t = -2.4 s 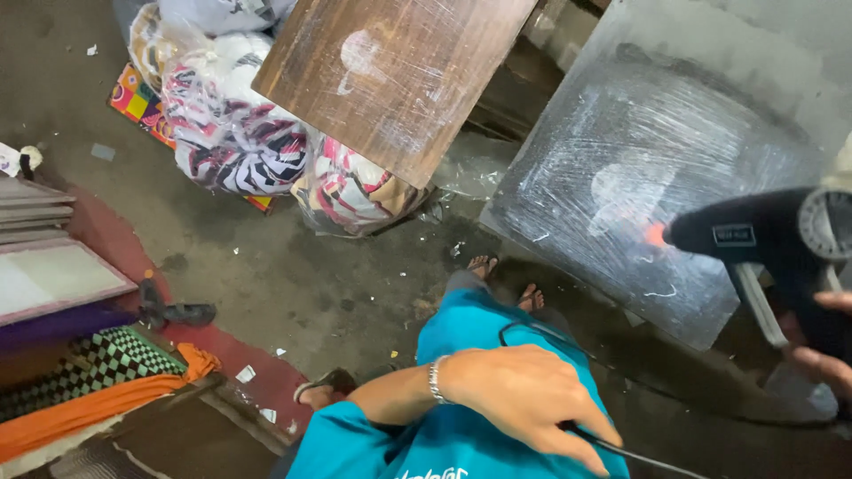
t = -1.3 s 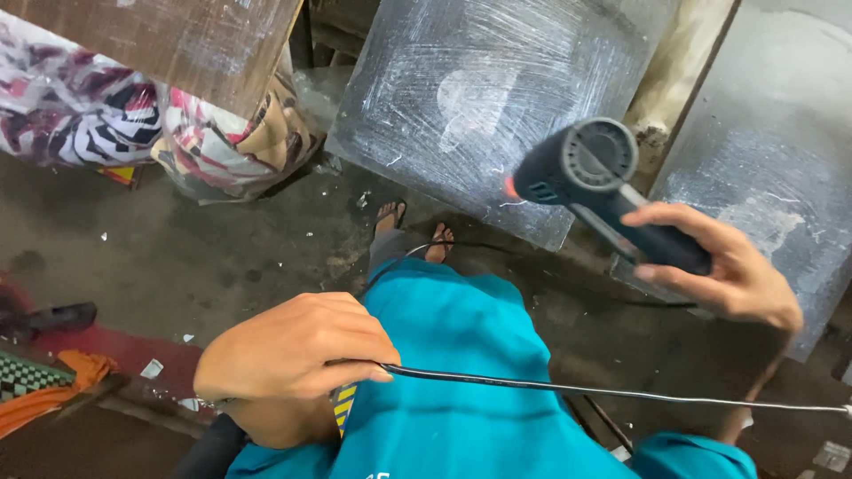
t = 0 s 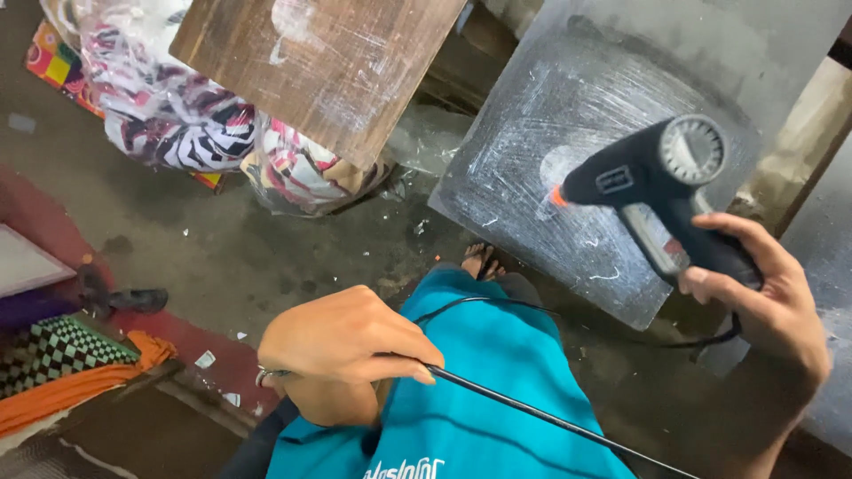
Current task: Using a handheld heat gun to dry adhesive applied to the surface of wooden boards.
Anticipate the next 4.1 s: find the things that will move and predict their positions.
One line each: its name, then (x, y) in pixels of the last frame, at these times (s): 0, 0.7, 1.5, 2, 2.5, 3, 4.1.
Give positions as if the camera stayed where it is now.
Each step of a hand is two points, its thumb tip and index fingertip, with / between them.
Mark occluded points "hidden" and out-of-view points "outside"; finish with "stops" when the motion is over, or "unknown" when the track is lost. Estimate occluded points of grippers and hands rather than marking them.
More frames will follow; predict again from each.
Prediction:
black heat gun: (659, 173) (678, 177) (754, 230) (731, 270) (769, 249) (751, 252) (843, 163)
power cord with white extension socket: (546, 416) (624, 397) (652, 387) (644, 400) (645, 392) (644, 387) (651, 388)
left hand: (425, 382)/(440, 373) (461, 355)/(471, 348) (475, 338)/(476, 334) (469, 341)/(477, 342) (462, 328)/(465, 336) (463, 324)/(465, 330) (468, 309)/(468, 320)
right hand: (689, 280)/(698, 225) (701, 278)/(710, 227) (748, 336)/(762, 290) (751, 375)/(759, 328) (753, 352)/(775, 309) (744, 355)/(760, 312) (815, 250)/(851, 206)

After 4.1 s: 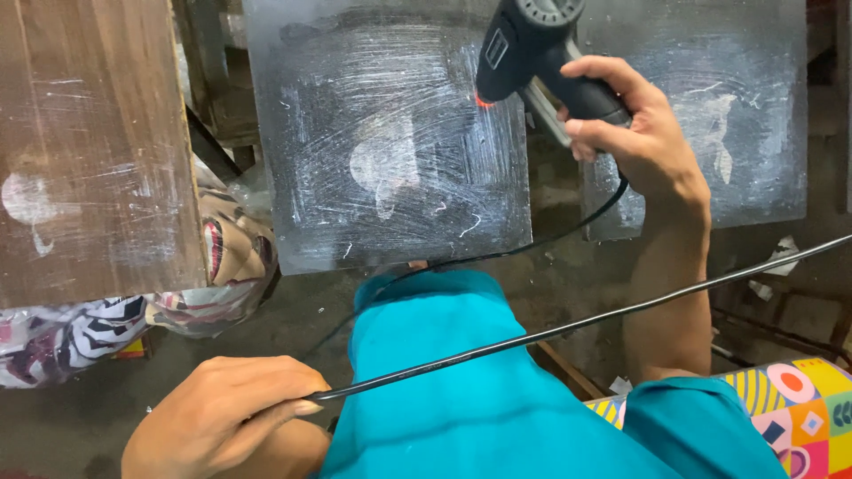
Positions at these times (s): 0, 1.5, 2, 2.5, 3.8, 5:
black heat gun: (535, 47) outside outside (622, 108) (432, 131) (540, 117)
power cord with white extension socket: (513, 342) hidden (742, 401) (707, 377) (682, 338) (734, 357)
right hand: (568, 130)/(568, 76) outside outside (683, 162)/(657, 119) (506, 158)/(469, 132) (625, 160)/(592, 135)

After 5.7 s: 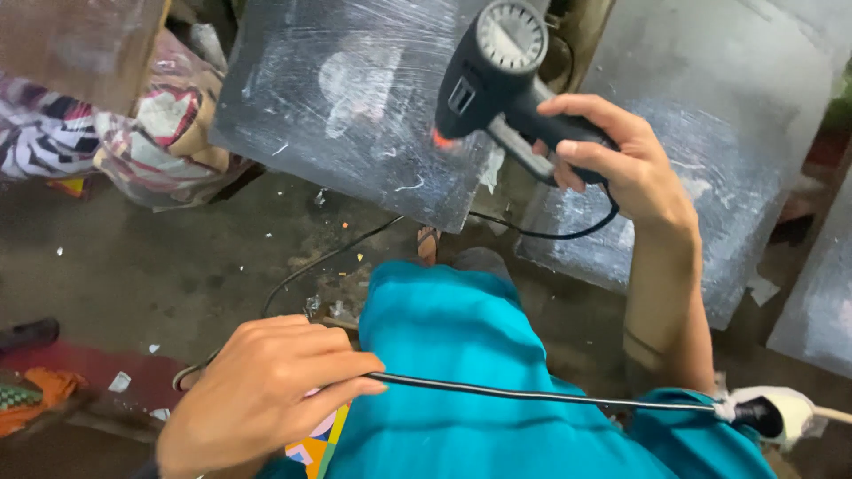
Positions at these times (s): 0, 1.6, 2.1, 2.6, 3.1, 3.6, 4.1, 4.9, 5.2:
black heat gun: (499, 77) outside outside (706, 188) (741, 185) outside outside outside outside
power cord with white extension socket: (552, 397) hidden (608, 459) (625, 462) (677, 444) (663, 391) (795, 422) (701, 429) (692, 407)
right hand: (566, 150)/(550, 113) outside outside (753, 261)/(732, 232) (779, 277)/(786, 199) outside outside outside outside

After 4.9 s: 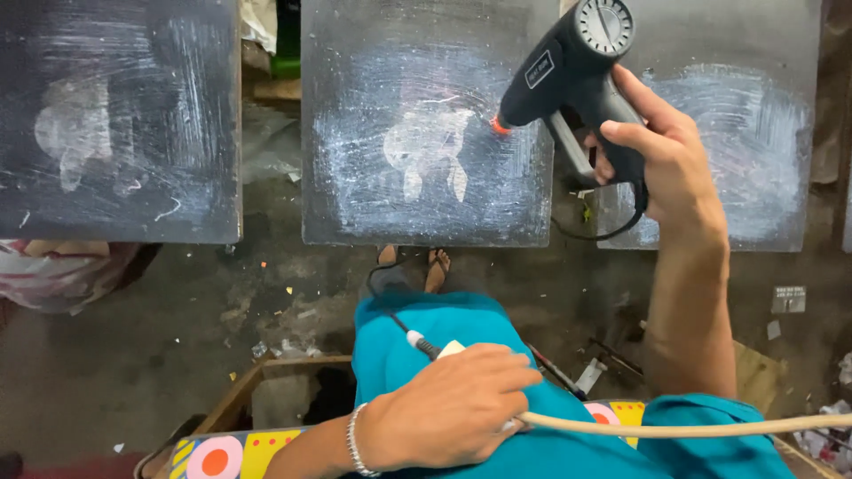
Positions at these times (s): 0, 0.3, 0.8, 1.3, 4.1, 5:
black heat gun: (575, 69) (574, 55) (477, 26) (396, 18) (437, 127) (358, 120)
power cord with white extension socket: (446, 353) (424, 334) (438, 333) (453, 310) (452, 324) (391, 336)
left hand: (533, 426)/(504, 420) (509, 386)/(530, 375) (510, 384)/(604, 359) (546, 374)/(546, 375) (526, 382)/(515, 383) (487, 431)/(476, 409)
right hand: (606, 127)/(611, 60) (595, 113)/(605, 42) (504, 79)/(519, 6) (431, 69)/(438, 4) (476, 226)/(473, 191) (404, 181)/(401, 120)

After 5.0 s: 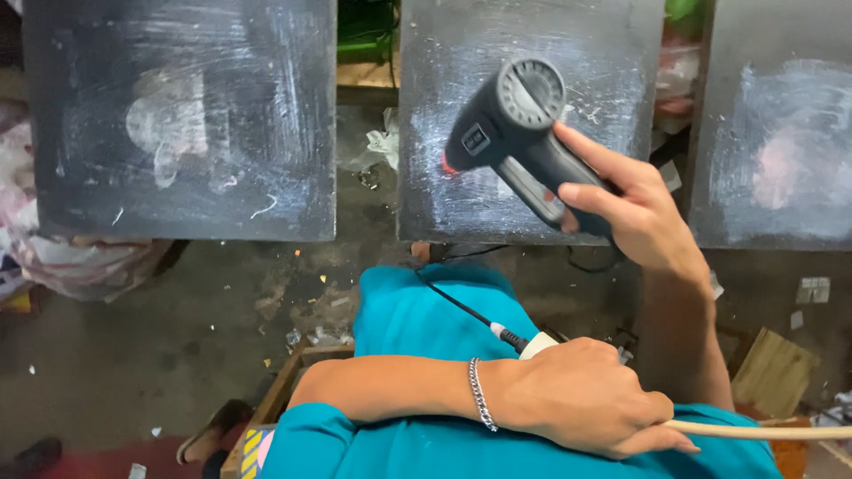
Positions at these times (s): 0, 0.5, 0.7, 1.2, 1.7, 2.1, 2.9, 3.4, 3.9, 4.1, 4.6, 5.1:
black heat gun: (513, 126) (576, 108) (527, 113) (494, 120) (471, 108) (483, 106) (514, 84) (583, 85) (618, 46) (627, 45) (627, 23) (687, 60)
left hand: (682, 450)/(631, 421) (676, 441)/(624, 410) (681, 442)/(625, 410) (674, 439)/(633, 412) (682, 435)/(636, 409) (678, 435)/(627, 410) (672, 440)/(623, 413) (668, 435)/(620, 403) (671, 428)/(620, 402) (671, 430)/(620, 402) (673, 428)/(618, 404) (670, 431)/(613, 400)
right hand: (566, 192)/(556, 126) (606, 184)/(610, 110) (572, 184)/(564, 115) (544, 189)/(528, 117) (522, 175)/(507, 108) (530, 178)/(516, 107) (550, 151)/(548, 82) (620, 151)/(621, 86) (653, 77)/(649, 10) (663, 85)/(675, 23) (674, 49)/outside (718, 92)/(721, 28)

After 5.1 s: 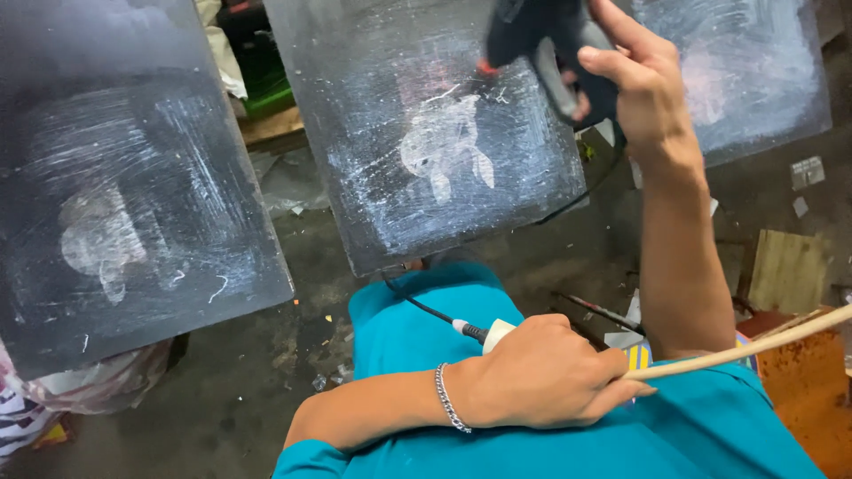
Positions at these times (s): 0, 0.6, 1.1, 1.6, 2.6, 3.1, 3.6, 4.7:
black heat gun: (546, 33) (618, 88) (620, 85) (611, 87) (518, 103) (547, 122) (570, 126) (617, 131)
power cord with white extension socket: (495, 335) (506, 338) (508, 340) (507, 345) (506, 349) (510, 351) stops
left hand: (643, 394)/(589, 376) (658, 399)/(600, 382) (658, 402)/(605, 387) (657, 407)/(604, 390) (656, 411)/(613, 385) (659, 412)/(608, 395) stops
right hand: (582, 56)/outside (658, 142)/(654, 85) (656, 141)/(655, 84) (645, 141)/(646, 83) (565, 157)/(555, 98) (595, 187)/(582, 129) (610, 191)/(604, 132) (652, 194)/(652, 136)

